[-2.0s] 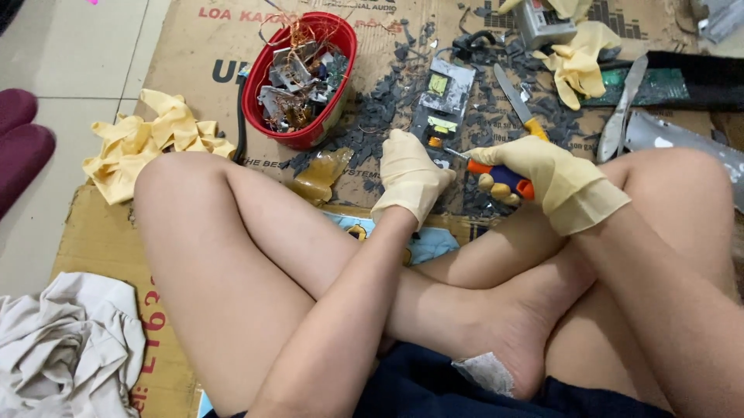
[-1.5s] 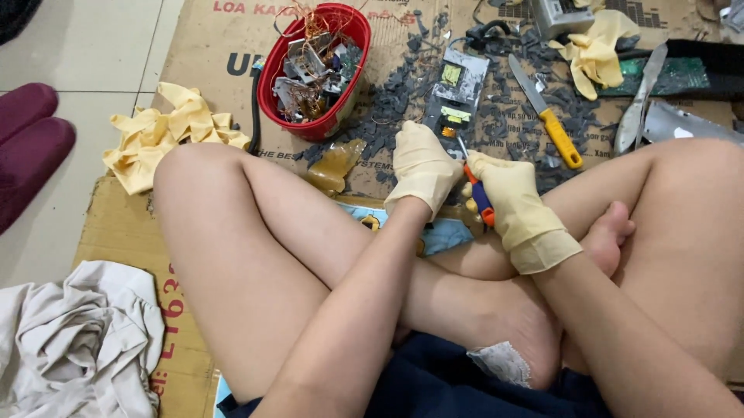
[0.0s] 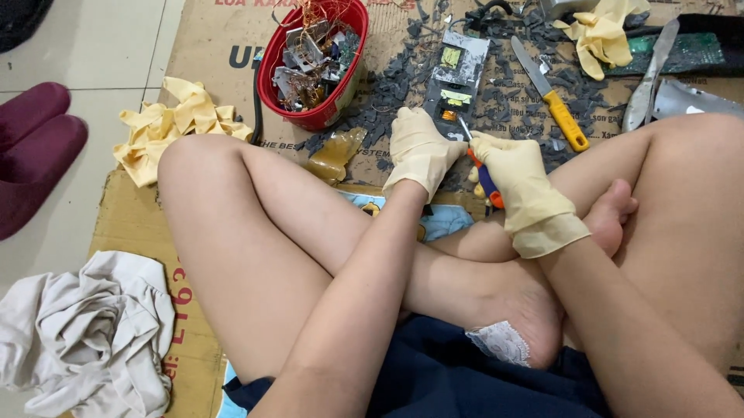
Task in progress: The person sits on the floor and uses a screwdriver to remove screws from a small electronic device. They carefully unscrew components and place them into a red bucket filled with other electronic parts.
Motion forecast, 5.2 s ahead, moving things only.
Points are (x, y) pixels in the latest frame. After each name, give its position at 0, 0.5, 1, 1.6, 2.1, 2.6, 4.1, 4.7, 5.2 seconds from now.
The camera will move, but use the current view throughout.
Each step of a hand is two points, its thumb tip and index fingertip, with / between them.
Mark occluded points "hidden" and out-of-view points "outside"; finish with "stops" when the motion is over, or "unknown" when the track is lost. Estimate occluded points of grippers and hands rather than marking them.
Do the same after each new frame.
orange and blue screwdriver: (480, 166) (469, 166) (472, 159) (485, 161) (476, 159) (480, 136) (471, 170) (462, 167) (483, 153)
left hand: (462, 154)/(421, 124) (461, 146)/(421, 123) (459, 142)/(420, 123) (465, 153)/(420, 122) (457, 138)/(421, 121) (462, 151)/(417, 123) (457, 142)/(423, 125) (460, 150)/(419, 120) (468, 148)/(424, 122)
right hand: (478, 141)/(478, 137) (465, 136)/(461, 146) (475, 128)/(465, 149) (477, 140)/(476, 141) (480, 129)/(468, 147) (480, 108)/(484, 101) (470, 143)/(465, 147) (470, 142)/(459, 154) (483, 129)/(481, 140)

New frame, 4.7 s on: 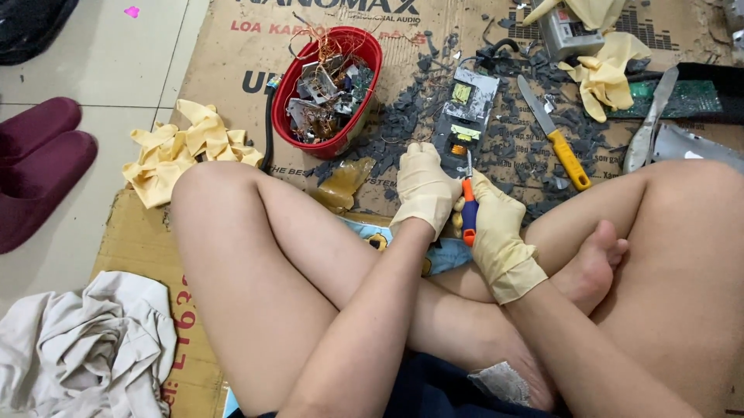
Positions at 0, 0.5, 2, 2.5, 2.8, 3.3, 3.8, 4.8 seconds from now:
orange and blue screwdriver: (468, 199) (488, 185) (484, 201) (479, 197) (479, 195) (484, 196) (486, 200) (485, 191)
left hand: (466, 181)/(426, 151) (474, 181)/(432, 154) (471, 171)/(426, 135) (473, 171)/(426, 134) (473, 171)/(428, 134) (472, 170)/(428, 133) (472, 172)/(427, 135) (473, 157)/(471, 142)
right hand: (477, 175)/(466, 186) (489, 162)/(487, 173) (488, 173)/(483, 167) (489, 170)/(483, 162) (476, 177)/(478, 162) (486, 167)/(485, 156) (482, 166)/(482, 153) (488, 163)/(486, 156)

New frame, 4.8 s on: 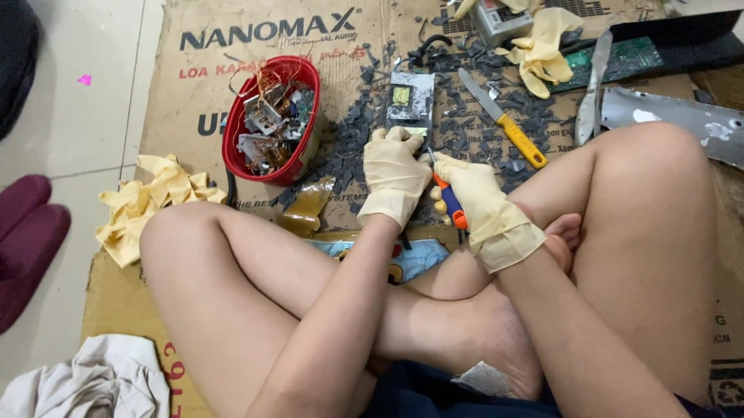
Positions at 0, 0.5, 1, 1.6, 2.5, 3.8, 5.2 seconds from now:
left hand: (427, 158)/(422, 144) (428, 158)/(421, 146) (429, 152)/(423, 149) (417, 144)/(415, 144) (385, 148)/(383, 147) (391, 132)/(369, 117) (431, 178)/(374, 128)
right hand: (442, 162)/(442, 154) (441, 165)/(440, 157) (441, 165)/(440, 157) (439, 165)/(439, 155) (441, 162)/(440, 156) (441, 162)/(441, 155) (438, 160)/(436, 174)

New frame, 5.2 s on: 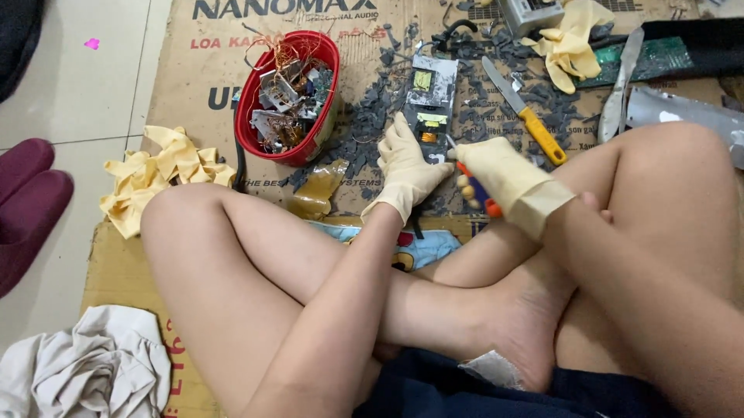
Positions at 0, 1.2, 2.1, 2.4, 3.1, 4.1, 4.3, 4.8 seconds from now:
orange and blue screwdriver: (472, 180) (473, 189) (473, 193) (469, 191) (485, 167) (468, 181) (468, 181) (472, 171)
left hand: (452, 168)/(395, 114) (442, 153)/(395, 116) stops
right hand: (461, 150)/(457, 165) (462, 163)/(456, 189) (456, 170)/(458, 199) (452, 169)/(453, 195) (481, 141)/(465, 150) (465, 154)/(460, 186) (465, 157)/(460, 189) (469, 143)/(462, 172)

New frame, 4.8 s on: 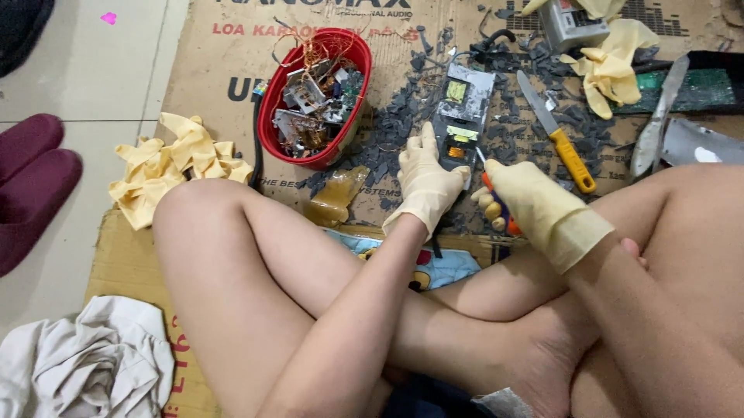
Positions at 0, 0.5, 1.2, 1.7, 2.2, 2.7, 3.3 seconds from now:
orange and blue screwdriver: (495, 193) (491, 192) (501, 187) (492, 189) (498, 175) (510, 176) (504, 185)
right hand: (494, 163)/(483, 192) (487, 165)/(481, 199) (498, 154)/(485, 186) (483, 168)/(499, 188) (486, 145)/(479, 169) (484, 174)/(508, 174) (481, 153)/(495, 196)

